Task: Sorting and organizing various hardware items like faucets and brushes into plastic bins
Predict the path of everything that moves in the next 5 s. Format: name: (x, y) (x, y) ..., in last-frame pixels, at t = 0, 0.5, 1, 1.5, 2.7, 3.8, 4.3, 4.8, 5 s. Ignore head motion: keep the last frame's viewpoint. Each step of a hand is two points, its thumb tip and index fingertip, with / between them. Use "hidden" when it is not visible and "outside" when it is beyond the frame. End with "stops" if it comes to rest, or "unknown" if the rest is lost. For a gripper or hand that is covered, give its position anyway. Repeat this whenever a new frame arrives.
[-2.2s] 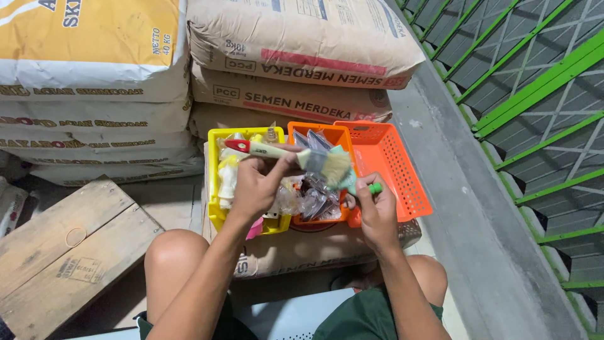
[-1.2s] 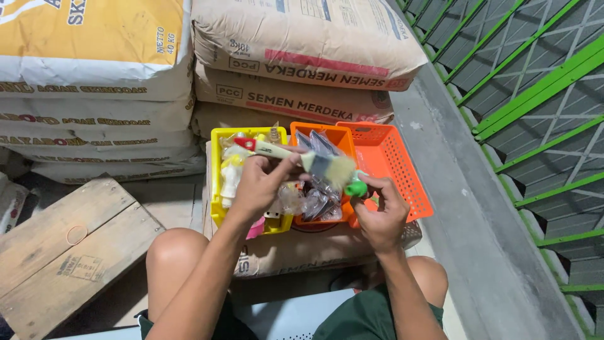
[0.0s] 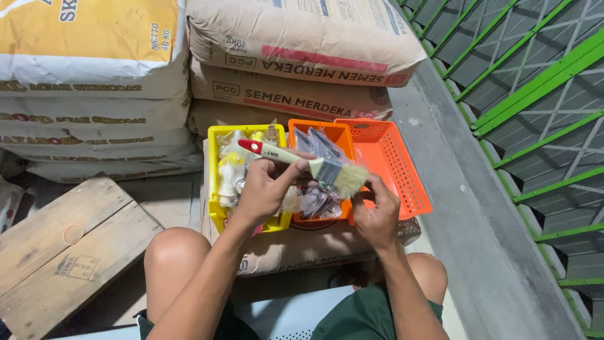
paintbrush with red-tipped cream handle: (302, 162) (306, 169) (296, 153) (277, 152) (285, 148) (292, 158) (306, 170) stops
green plastic faucet: (361, 186) (372, 179) (363, 184) (348, 185) (365, 179) hidden (404, 172) (377, 198) (378, 193)
left hand: (305, 163)/(314, 156) (309, 167)/(316, 161) (296, 155)/(304, 150) (297, 157)/(302, 154) (285, 147)/(292, 145) (269, 185)/(297, 162) (286, 173)/(299, 159) (290, 159)/(301, 154) (291, 195)/(289, 193)
right hand: (358, 186)/(355, 174) (376, 182)/(374, 177) (358, 191)/(370, 184) (346, 192)/(356, 187) (374, 183)/(378, 181) unknown

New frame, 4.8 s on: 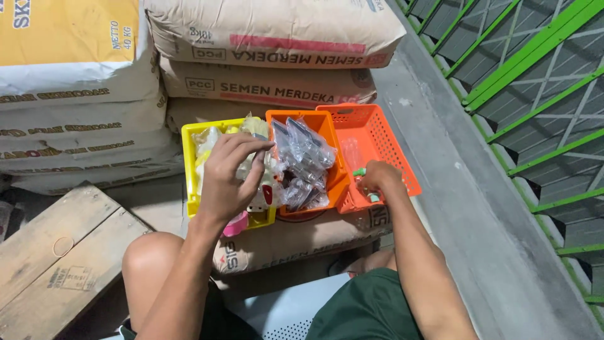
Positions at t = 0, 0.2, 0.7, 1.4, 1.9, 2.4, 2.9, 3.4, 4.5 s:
green plastic faucet: (366, 182) (366, 177) (396, 154) (318, 162) (344, 173) (339, 173) (321, 184) (341, 193) (346, 181)
clear plastic bag with green tap handle: (353, 161) (356, 156) (380, 122) (291, 129) (302, 153) (310, 169) (301, 169) (315, 163) (315, 161)
left hand: (262, 153)/(272, 146) (256, 192)/(254, 190) (270, 169)/(276, 143) (289, 122)/(293, 124) (288, 143)/(286, 137) (301, 156)/(300, 149) (303, 155)/(300, 161) (335, 209)/(324, 134) (309, 162)/(311, 154)
right hand: (359, 190)/(368, 181) (356, 182)/(365, 183) (384, 143)/(385, 150) (312, 169)/(312, 154) (317, 166)/(329, 136) (329, 167)/(326, 154) (319, 189)/(308, 169) (319, 181)/(322, 182) (331, 172)/(331, 163)

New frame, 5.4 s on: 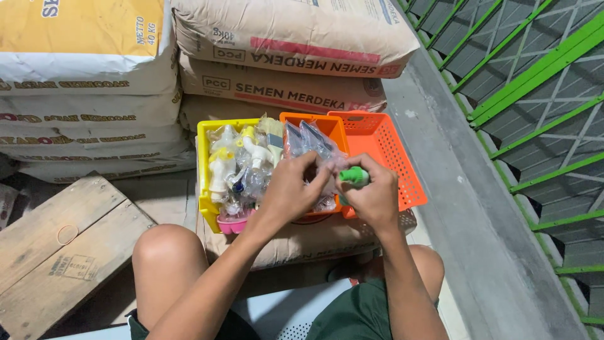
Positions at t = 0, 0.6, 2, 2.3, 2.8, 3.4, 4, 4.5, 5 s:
green plastic faucet: (352, 179) (368, 177) (363, 180) (365, 169) (349, 149) (353, 164) (344, 164) (345, 158) (339, 163)
clear plastic bag with green tap handle: (327, 170) (337, 181) (331, 178) (320, 176) (315, 179) (323, 185) (323, 180) (323, 179) (327, 176)
left hand: (331, 171)/(323, 179) (356, 202)/(350, 152) (340, 181)/(346, 154) (334, 169)/(328, 154) (325, 149)/(322, 144) (323, 155)/(325, 156) (325, 153)/(325, 148) (332, 156)/(326, 152) (323, 152)/(325, 152)
right hand: (339, 180)/(342, 168) (356, 159)/(353, 160) (362, 187)/(354, 169) (360, 174)/(358, 158) (343, 156)/(346, 139) (350, 164)/(354, 160) (338, 166)/(342, 159) (335, 160)/(345, 153) (334, 169)/(339, 160)

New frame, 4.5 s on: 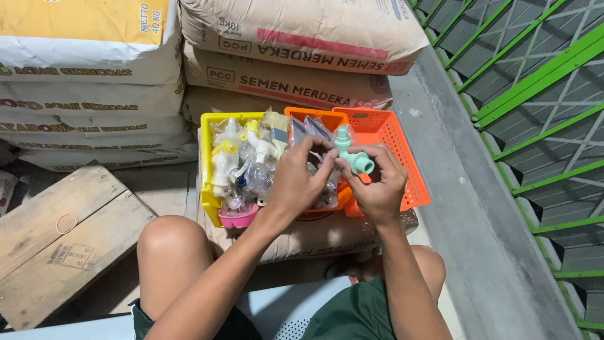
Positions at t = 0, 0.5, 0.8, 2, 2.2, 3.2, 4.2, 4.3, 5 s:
green plastic faucet: (350, 156) (344, 161) (350, 165) (353, 133) (341, 136) hidden (349, 132) (351, 127) (333, 167)
clear plastic bag with green tap handle: (327, 177) (331, 174) (334, 180) (348, 134) (334, 136) (338, 170) (341, 132) (344, 127) (338, 172)
left hand: (337, 153)/(331, 149) (328, 149)/(330, 149) (335, 152)/(334, 152) (349, 165)/(337, 152) (340, 156)/(341, 150) (342, 160)/(344, 151) (356, 176)/(357, 166) (348, 169)/(349, 156) (324, 142)/(331, 154)
right hand: (340, 158)/(350, 151) (339, 166)/(344, 158) (343, 167)/(341, 155) (366, 157)/(369, 140) (351, 164)/(356, 145) (329, 177)/(332, 169) (371, 152)/(367, 135) (376, 152)/(372, 133) (355, 184)/(341, 167)

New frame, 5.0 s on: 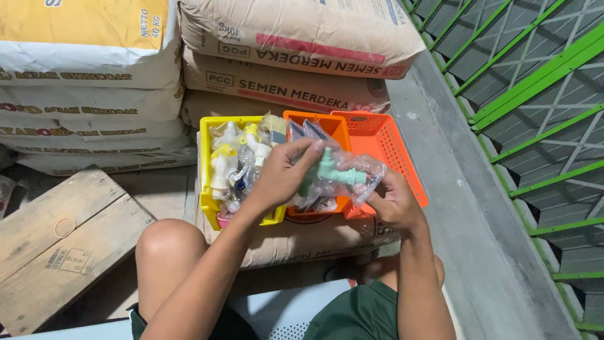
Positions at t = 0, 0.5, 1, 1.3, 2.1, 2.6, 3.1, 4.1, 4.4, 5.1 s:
green plastic faucet: (332, 171) (339, 189) (327, 182) (333, 177) (330, 177) (324, 170) (324, 171) (326, 172) (388, 129) (359, 143)
clear plastic bag with green tap handle: (337, 176) (337, 191) (328, 182) (333, 183) (328, 183) (321, 178) (320, 178) (324, 179) (386, 129) (359, 144)
left hand: (323, 146)/(330, 158) (337, 169)/(340, 163) (336, 161)/(337, 149) (345, 182)/(348, 161) (343, 180)/(346, 162) (337, 173)/(338, 155) (334, 177)/(335, 159) (339, 178)/(340, 154) (304, 131)/(290, 95) (272, 120)/(262, 94)
right hand: (354, 188)/(339, 170) (351, 193)/(334, 179) (349, 179)/(354, 155) (369, 164)/(362, 171) (351, 164)/(353, 154) (364, 161)/(347, 158) (351, 171)/(341, 162) (343, 164)/(340, 164) (412, 140)/(415, 141) (360, 149)/(364, 138)

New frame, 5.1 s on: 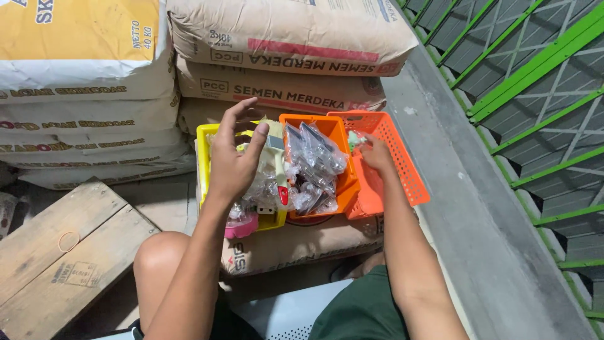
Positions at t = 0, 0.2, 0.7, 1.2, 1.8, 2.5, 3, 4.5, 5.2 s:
dark metal faucet: (327, 160) (327, 160) (327, 160) (327, 160) (327, 160) (353, 148) (310, 151) (397, 150) (438, 161)
clear plastic sleeve for metal faucet: (329, 160) (329, 160) (329, 160) (329, 160) (329, 160) (349, 142) (314, 153) (340, 145) (405, 149)
left hand: (265, 124)/(253, 98) (263, 124)/(253, 99) (231, 116)/(229, 98) (232, 149)/(232, 133) (242, 156)/(239, 138) (293, 135)/(305, 144) (299, 146)/(303, 148) (316, 160)/(328, 165) (259, 146)/(253, 135)
right hand: (358, 147)/(361, 135) (353, 148)/(351, 134) (323, 162)/(326, 133) (333, 152)/(335, 151) (323, 191)/(318, 156) (350, 158)/(352, 147) (355, 161)/(354, 148) (423, 147)/(414, 135) (419, 155)/(427, 152)

